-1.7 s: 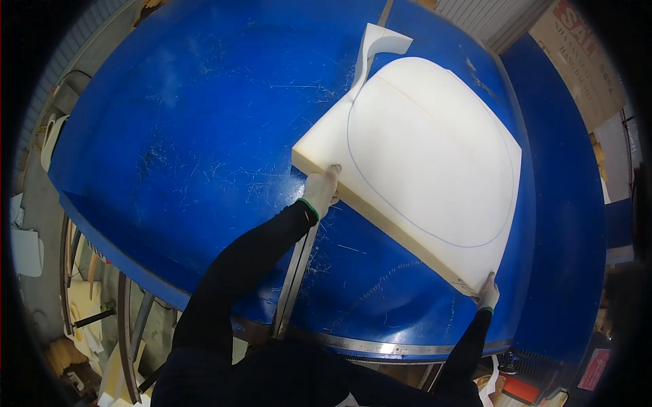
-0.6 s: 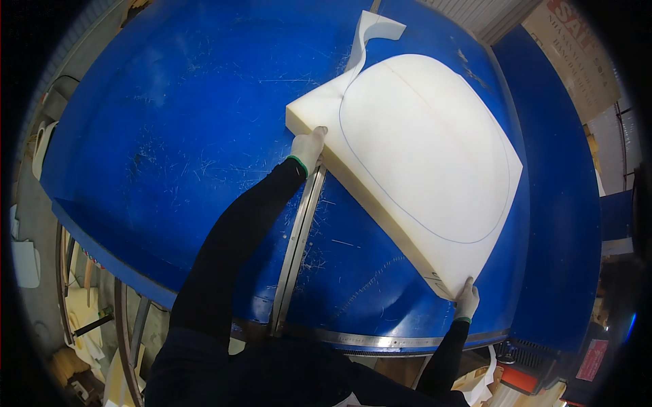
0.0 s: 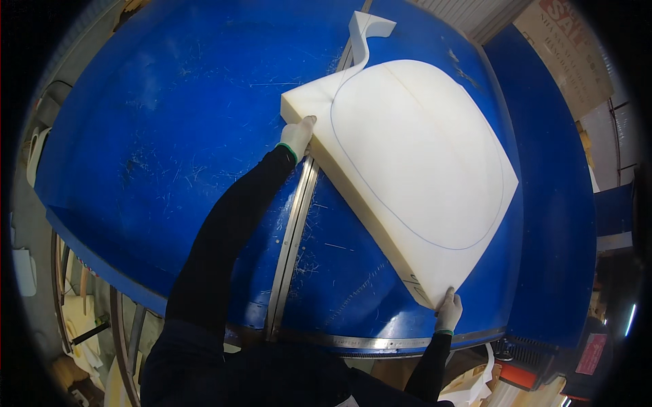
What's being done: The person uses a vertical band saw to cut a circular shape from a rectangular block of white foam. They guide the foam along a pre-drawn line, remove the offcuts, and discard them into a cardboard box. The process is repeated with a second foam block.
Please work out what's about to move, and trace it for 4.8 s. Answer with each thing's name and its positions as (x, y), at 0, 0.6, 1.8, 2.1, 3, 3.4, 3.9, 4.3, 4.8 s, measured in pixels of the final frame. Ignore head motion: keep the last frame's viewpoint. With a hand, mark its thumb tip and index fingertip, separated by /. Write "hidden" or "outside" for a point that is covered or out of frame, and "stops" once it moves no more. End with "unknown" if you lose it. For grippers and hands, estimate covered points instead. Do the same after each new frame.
white foam block with drawn outline: (413, 155) (413, 163) (412, 169) (414, 175) (407, 182) (414, 192) stops
left hand: (314, 116)/(315, 132) (297, 113)/(305, 120) (299, 107)/(300, 101) (301, 102)/(305, 97) (310, 89)/(313, 91) (321, 162)/(311, 173) (320, 166)/(313, 174) (319, 159)/(313, 167) (317, 147)/(311, 155)
right hand: (454, 287)/(445, 298) (437, 299)/(429, 310) (431, 295)/(423, 298) (416, 303)/(407, 308) (368, 318)/(359, 325) (481, 289)/(466, 300) (474, 289)/(464, 293) (471, 294)/(460, 297) (465, 297)/(453, 303)

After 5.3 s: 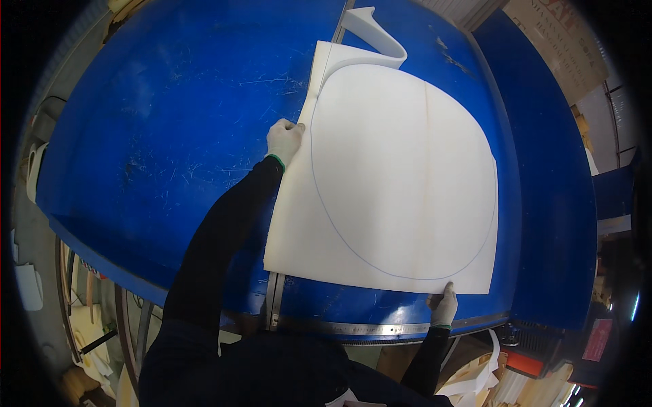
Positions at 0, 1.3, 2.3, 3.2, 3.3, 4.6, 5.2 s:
left hand: (302, 126)/(296, 132) (280, 178)/(275, 180) (276, 150)/(271, 151) (280, 129)/(275, 130) (280, 127)/(274, 128) (286, 200)/(292, 206) (285, 194)/(292, 201)
right hand: (453, 282)/(441, 287) (486, 274)/(479, 278) (474, 287)/(466, 288) (464, 293)/(455, 295) stops

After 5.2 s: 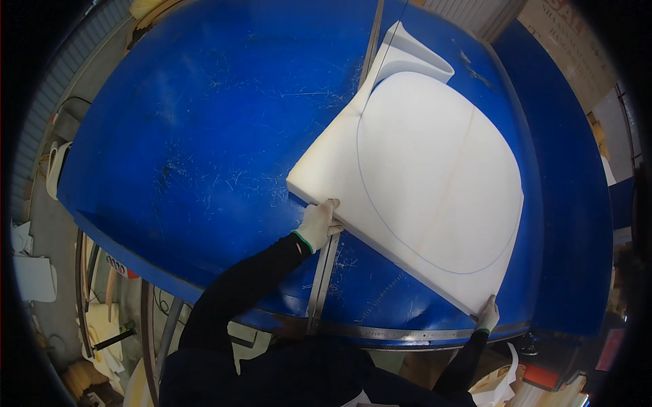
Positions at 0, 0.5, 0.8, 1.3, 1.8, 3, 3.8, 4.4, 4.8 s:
left hand: (336, 199)/(340, 206) (335, 196)/(339, 203) (334, 192)/(337, 199) (332, 184)/(333, 191) (326, 169)/(327, 178) (333, 171)/(312, 159) (331, 160)/(313, 146) (331, 146)/(317, 137) (332, 134)/(320, 124)
right hand: (494, 294)/(486, 298) (492, 295)/(484, 298) (491, 296)/(483, 299) (485, 300)/(475, 307) (474, 306)/(466, 312) (490, 265)/(483, 274) (485, 269)/(480, 277) (478, 273)/(473, 281) (471, 277)/(465, 284)

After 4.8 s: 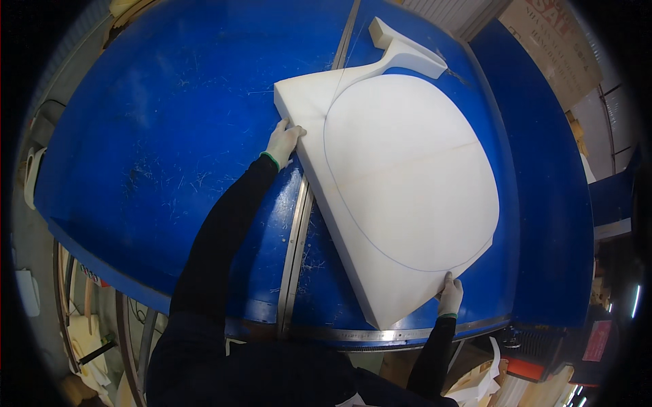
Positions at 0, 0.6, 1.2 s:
left hand: (302, 130)/(290, 120) (334, 188)/(304, 166) (333, 182)/(305, 160)
right hand: (450, 272)/(444, 280) (473, 248)/(467, 255) (471, 251)/(465, 255)

